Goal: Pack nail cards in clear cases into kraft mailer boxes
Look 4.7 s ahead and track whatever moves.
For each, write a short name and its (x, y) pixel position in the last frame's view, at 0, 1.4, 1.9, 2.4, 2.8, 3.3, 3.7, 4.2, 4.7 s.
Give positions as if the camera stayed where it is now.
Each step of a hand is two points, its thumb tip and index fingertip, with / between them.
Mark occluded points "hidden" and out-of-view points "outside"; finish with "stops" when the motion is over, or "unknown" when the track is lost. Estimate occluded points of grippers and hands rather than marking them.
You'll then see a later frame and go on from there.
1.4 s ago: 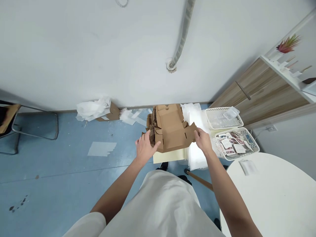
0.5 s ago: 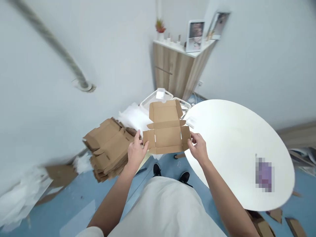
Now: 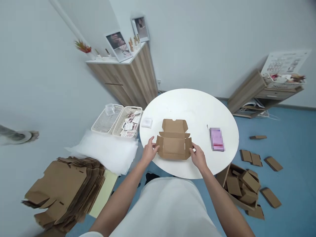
kraft mailer box: (174, 140) (181, 141) (181, 141) (181, 142) (180, 142) stops
left hand: (158, 147)/(154, 137) (173, 157)/(176, 146) (174, 157)/(176, 141) (171, 157)/(164, 140) (164, 152)/(163, 147) (169, 150)/(167, 148) (168, 149)/(166, 148) (166, 151)/(166, 149) (172, 163)/(169, 142)
right hand: (192, 149)/(191, 143) (193, 139)/(190, 134) (191, 142)/(190, 136) (186, 157)/(184, 141) (186, 158)/(183, 141) unknown

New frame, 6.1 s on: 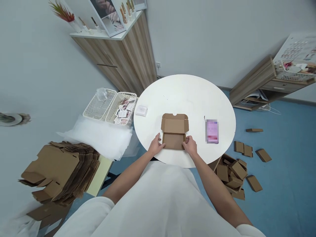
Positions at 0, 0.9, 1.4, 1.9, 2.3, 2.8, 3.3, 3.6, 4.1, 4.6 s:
kraft mailer box: (175, 133) (178, 126) stops
clear case with nail card inside: (141, 111) (141, 111) (141, 111) (141, 111) (141, 110) (142, 114) (163, 121) (175, 127) (177, 132) (175, 129)
left hand: (165, 144)/(160, 134) (166, 138)/(165, 134) (168, 138)/(166, 132) (139, 117)/(138, 114) (137, 110)/(138, 111) (140, 117)/(140, 117) (158, 124)/(157, 122) (170, 130)/(170, 130) (175, 137)/(173, 139) (166, 114)/(167, 117)
right hand: (185, 143)/(186, 139) (185, 142)/(187, 137) (186, 141)/(190, 138) (155, 123)/(157, 121) (146, 111)/(148, 112) (147, 117)/(150, 116) (168, 125)/(170, 124) (179, 133)/(179, 131) (179, 139)/(178, 137) (197, 119)/(192, 120)

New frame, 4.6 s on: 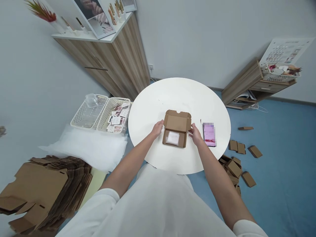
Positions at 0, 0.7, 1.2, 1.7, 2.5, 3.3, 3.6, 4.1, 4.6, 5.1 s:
kraft mailer box: (176, 129) (176, 132) (174, 139) (174, 140) (175, 139) (175, 138) (175, 138) (174, 143) (170, 146) (168, 152)
left hand: (163, 120)/(164, 122) (157, 122)/(166, 125) (166, 136)/(165, 132) (165, 141)/(161, 135) (167, 146)/(166, 135) (164, 136)/(167, 132) (163, 135)/(164, 131) (163, 143)/(163, 140) (161, 147)/(157, 141) (160, 154)/(158, 144)
right hand: (194, 124)/(189, 124) (197, 128)/(188, 126) (187, 138)/(186, 134) (185, 144)/(187, 139) (186, 146)/(187, 139) unknown

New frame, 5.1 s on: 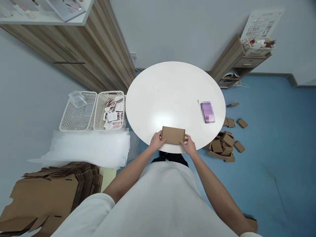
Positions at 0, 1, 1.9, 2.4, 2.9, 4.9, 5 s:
kraft mailer box: (173, 135) (230, 140) hidden hidden hidden hidden hidden
left hand: (166, 139)/(162, 130) (225, 139)/(219, 131) (238, 138)/(234, 130) (193, 147)/(186, 139) (138, 159)/(135, 150) (108, 120)/(110, 116) unknown
right hand: (181, 140)/(184, 134) (238, 150)/(238, 145) (265, 147)/(260, 144) (214, 141)/(209, 137) (157, 148)/(156, 144) (113, 115)/(116, 112) (112, 114)/(115, 111)

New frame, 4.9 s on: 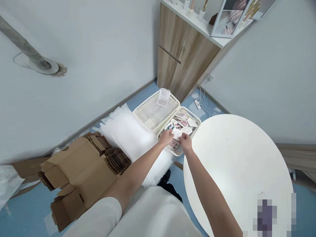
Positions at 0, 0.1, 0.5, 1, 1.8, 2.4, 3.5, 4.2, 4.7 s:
white card with pink nails: (177, 134) (178, 135) (203, 165) (241, 222) (240, 227) (234, 221) (194, 163) (196, 154) (196, 153)
right hand: (180, 137)/(181, 133) (182, 138)/(184, 135) (209, 172)/(208, 169) (244, 236)/(241, 225) outside/(247, 222) (244, 234)/(241, 214) (195, 170)/(198, 159) (196, 165)/(201, 156) (197, 164)/(202, 155)

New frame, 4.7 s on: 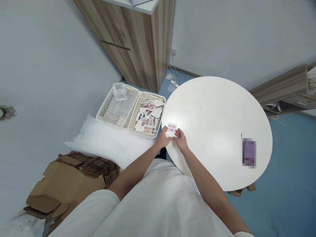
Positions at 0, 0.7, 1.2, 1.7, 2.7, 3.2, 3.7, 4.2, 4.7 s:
empty clear plastic case: hidden hidden hidden hidden (110, 119) (110, 120) (109, 137) (144, 170) (198, 178)
right hand: (174, 137)/(178, 128) (182, 148)/(182, 139) (171, 167)/(169, 160) (139, 171)/(141, 163) (114, 122)/(114, 118) (112, 122)/(112, 118) (114, 142)/(116, 136) (151, 180)/(155, 169) (204, 187)/(206, 178)

